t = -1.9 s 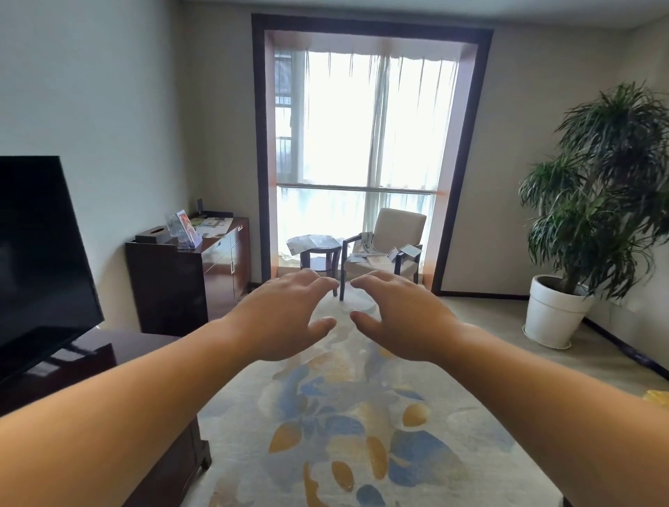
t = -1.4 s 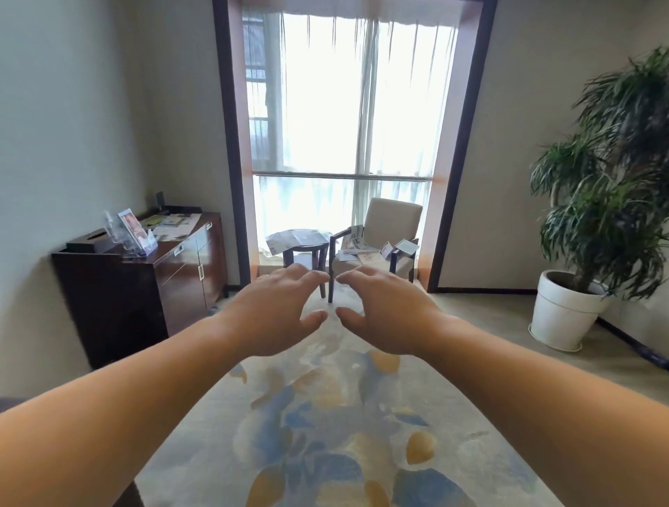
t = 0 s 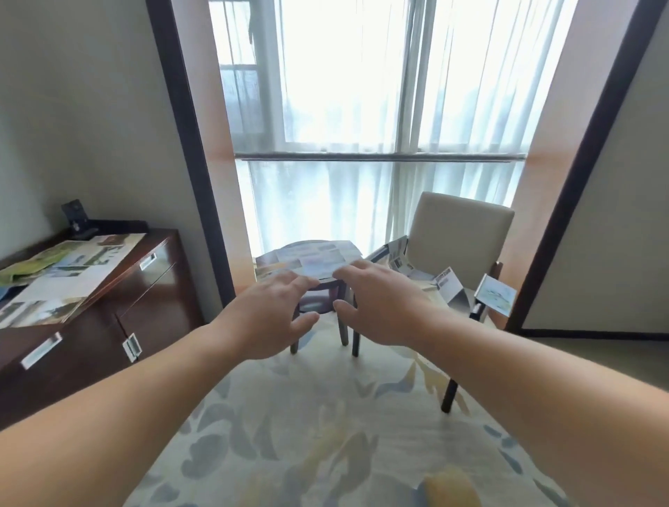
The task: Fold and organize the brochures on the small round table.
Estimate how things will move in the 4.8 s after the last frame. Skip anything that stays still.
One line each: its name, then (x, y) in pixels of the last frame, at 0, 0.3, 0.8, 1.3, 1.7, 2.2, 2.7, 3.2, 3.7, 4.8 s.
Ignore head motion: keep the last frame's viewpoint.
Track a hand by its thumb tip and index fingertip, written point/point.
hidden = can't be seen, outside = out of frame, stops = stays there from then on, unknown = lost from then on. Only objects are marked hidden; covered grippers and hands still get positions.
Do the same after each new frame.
green landscape-cover brochure: (314, 270) (314, 270) (314, 270) (314, 270) (314, 270) (314, 270) (314, 270) (314, 270) (314, 263) (316, 228)
left hand: (319, 309)/(320, 275) (315, 251)/(313, 230) (308, 215)/(308, 203) (312, 211)/(310, 204) (310, 218)/(309, 215) (317, 229)/(318, 227) (338, 249)/(338, 248) (338, 259)/(337, 258) (339, 255)/(339, 256) (309, 215)/(308, 217)
right hand: (334, 296)/(334, 276) (327, 246)/(329, 231) (316, 215)/(316, 203) (320, 210)/(320, 203) (318, 217)/(317, 213) (324, 230)/(326, 228) (340, 250)/(341, 249) (340, 267)/(351, 255) (349, 262)/(348, 254) (320, 223)/(318, 226)

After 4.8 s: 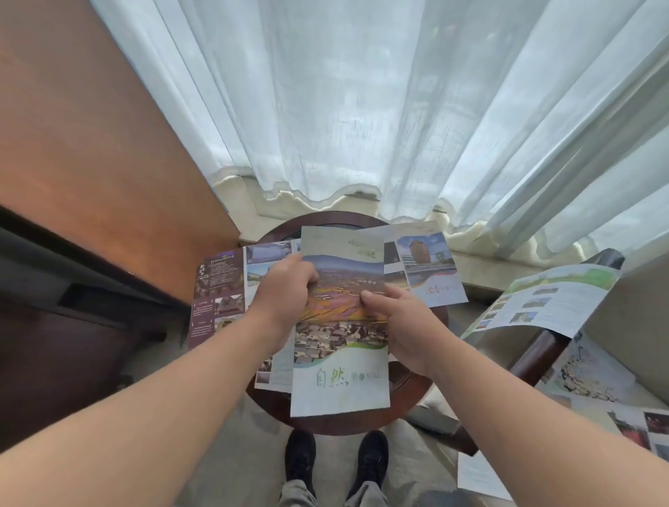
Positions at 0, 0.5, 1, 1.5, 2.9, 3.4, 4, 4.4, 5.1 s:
green landscape-cover brochure: (341, 319) (325, 317) (330, 308) (349, 323) (385, 368) (378, 370) stops
wine-jar-cover brochure: (293, 256) (293, 256) (293, 256) (293, 256) (293, 256) (293, 256) (293, 256) (399, 249) (400, 221)
left hand: (315, 276)/(314, 277) (299, 287)/(306, 278) (302, 280)/(298, 265) (321, 304)/(332, 285) (408, 350)/(408, 313) (391, 403)/(394, 355) (384, 409)/(394, 360) (373, 345)/(378, 319) (410, 227)/(385, 206)
right hand: (358, 296)/(352, 294) (347, 293)/(342, 281) (363, 296)/(356, 288) (383, 312)/(378, 310) (395, 364)/(415, 313) (404, 372)/(414, 313) (402, 371)/(414, 312) (435, 283)/(473, 282) (460, 207)/(457, 200)

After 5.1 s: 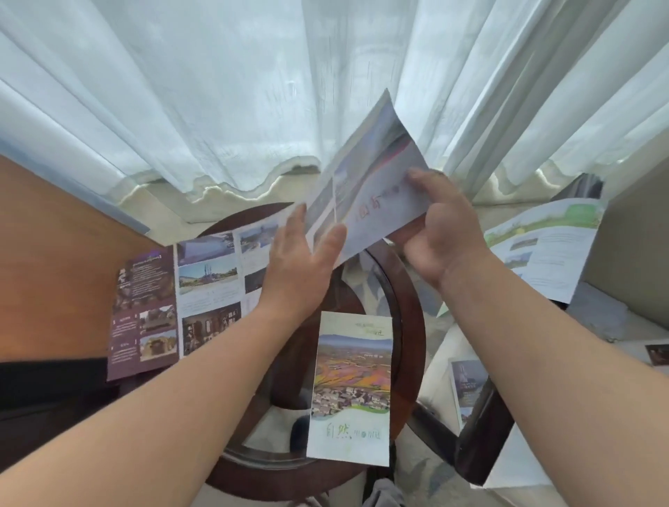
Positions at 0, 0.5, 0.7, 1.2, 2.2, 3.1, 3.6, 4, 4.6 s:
wine-jar-cover brochure: (308, 235) (297, 261) (314, 264) (283, 304) (279, 314) (355, 398) (348, 385) (350, 382) (349, 378)
left hand: (340, 224)/(304, 197) (290, 284)/(315, 235) (278, 315)/(298, 250) (240, 324)/(257, 295) (240, 302)/(212, 267) (340, 383)/(320, 366) (332, 357)/(315, 340) (356, 447)/(367, 374) (345, 442)/(364, 385)
right hand: (402, 179)/(396, 169) (387, 254)/(372, 256) (363, 282)/(350, 263) (296, 308)/(283, 310) (302, 295)/(292, 287) (370, 387)/(381, 376) (380, 374)/(388, 332) (362, 336)/(370, 294) (367, 330)/(361, 305)

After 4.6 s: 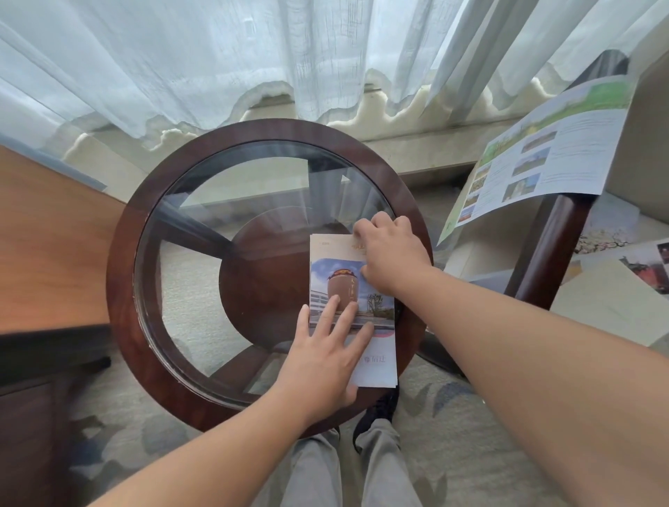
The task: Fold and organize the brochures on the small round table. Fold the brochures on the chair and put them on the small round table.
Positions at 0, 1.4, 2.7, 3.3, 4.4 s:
blossom-cover brochure: (549, 149) (549, 149) (559, 151) (551, 166) outside
left hand: (355, 375)/(369, 316) (377, 280)/(359, 239) (561, 248)/(534, 224) (599, 167)/(553, 172) outside/(638, 39)
right hand: (367, 256)/(358, 230) (377, 320)/(371, 242) (606, 188)/(641, 190) (663, 234)/(660, 231) outside

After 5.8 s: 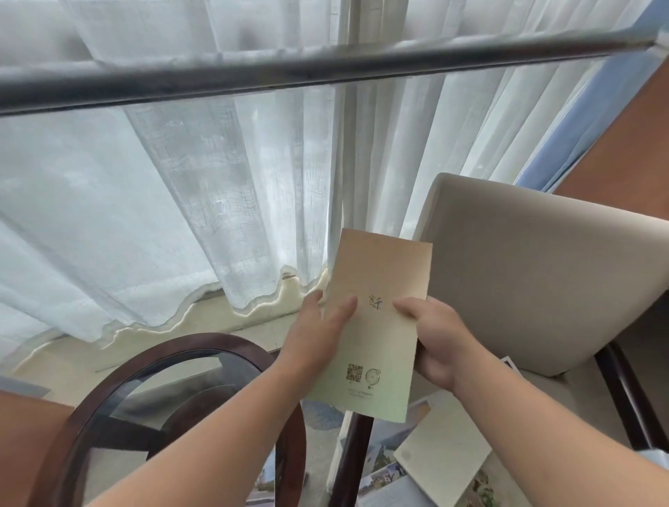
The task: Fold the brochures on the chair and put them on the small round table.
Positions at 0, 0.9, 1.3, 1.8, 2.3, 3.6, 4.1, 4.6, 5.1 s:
blossom-cover brochure: (371, 324) (369, 328) (361, 336) (246, 395) (231, 474) (242, 485) (242, 470) (239, 458) (243, 460)
left hand: (354, 293)/(335, 291) (342, 314)/(347, 296) (334, 318)/(314, 290) (225, 383)/(234, 371) (209, 464)/(197, 456) outside/(251, 477) outside/(242, 489) (243, 485)/(236, 445) (254, 471)/(240, 430)
right hand: (391, 303)/(375, 296) (391, 307)/(389, 295) (374, 312)/(368, 301) (263, 368)/(275, 354) (249, 459)/(253, 442) (250, 455)/(257, 403) (257, 437)/(257, 398) (253, 430)/(254, 385) (260, 429)/(257, 385)

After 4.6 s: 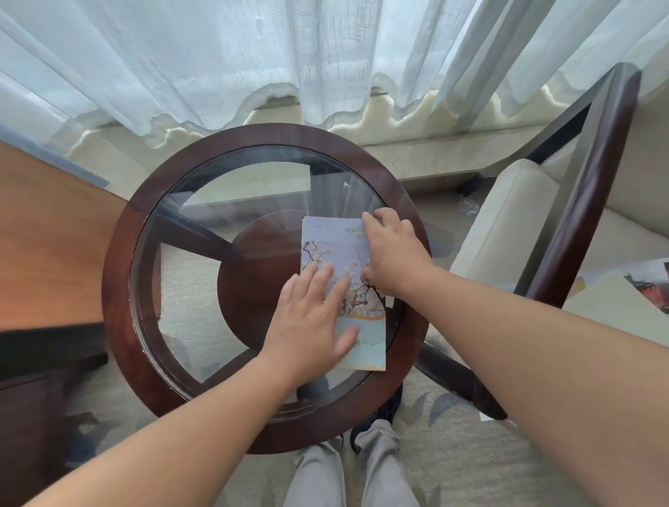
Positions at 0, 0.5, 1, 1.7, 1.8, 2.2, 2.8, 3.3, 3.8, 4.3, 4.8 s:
cream food-illustration booklet: (617, 312) (617, 312) (617, 312) (617, 312) (617, 312) (617, 312) (617, 312) (625, 358) outside (574, 274) (207, 306)
left hand: (357, 324)/(343, 278) (365, 312)/(344, 263) (392, 307)/(360, 247) (398, 324)/(382, 273) (432, 305)/(422, 255) outside (645, 391)/(638, 362) (604, 362)/(625, 332) outside (526, 259)/(513, 240) (196, 299)/(164, 287)
right hand: (364, 265)/(366, 210) (370, 266)/(371, 211) (369, 265)/(372, 212) (416, 274)/(422, 224) (484, 295)/(483, 250) outside outside outside outside (625, 269)/(642, 225) (238, 300)/(260, 235)

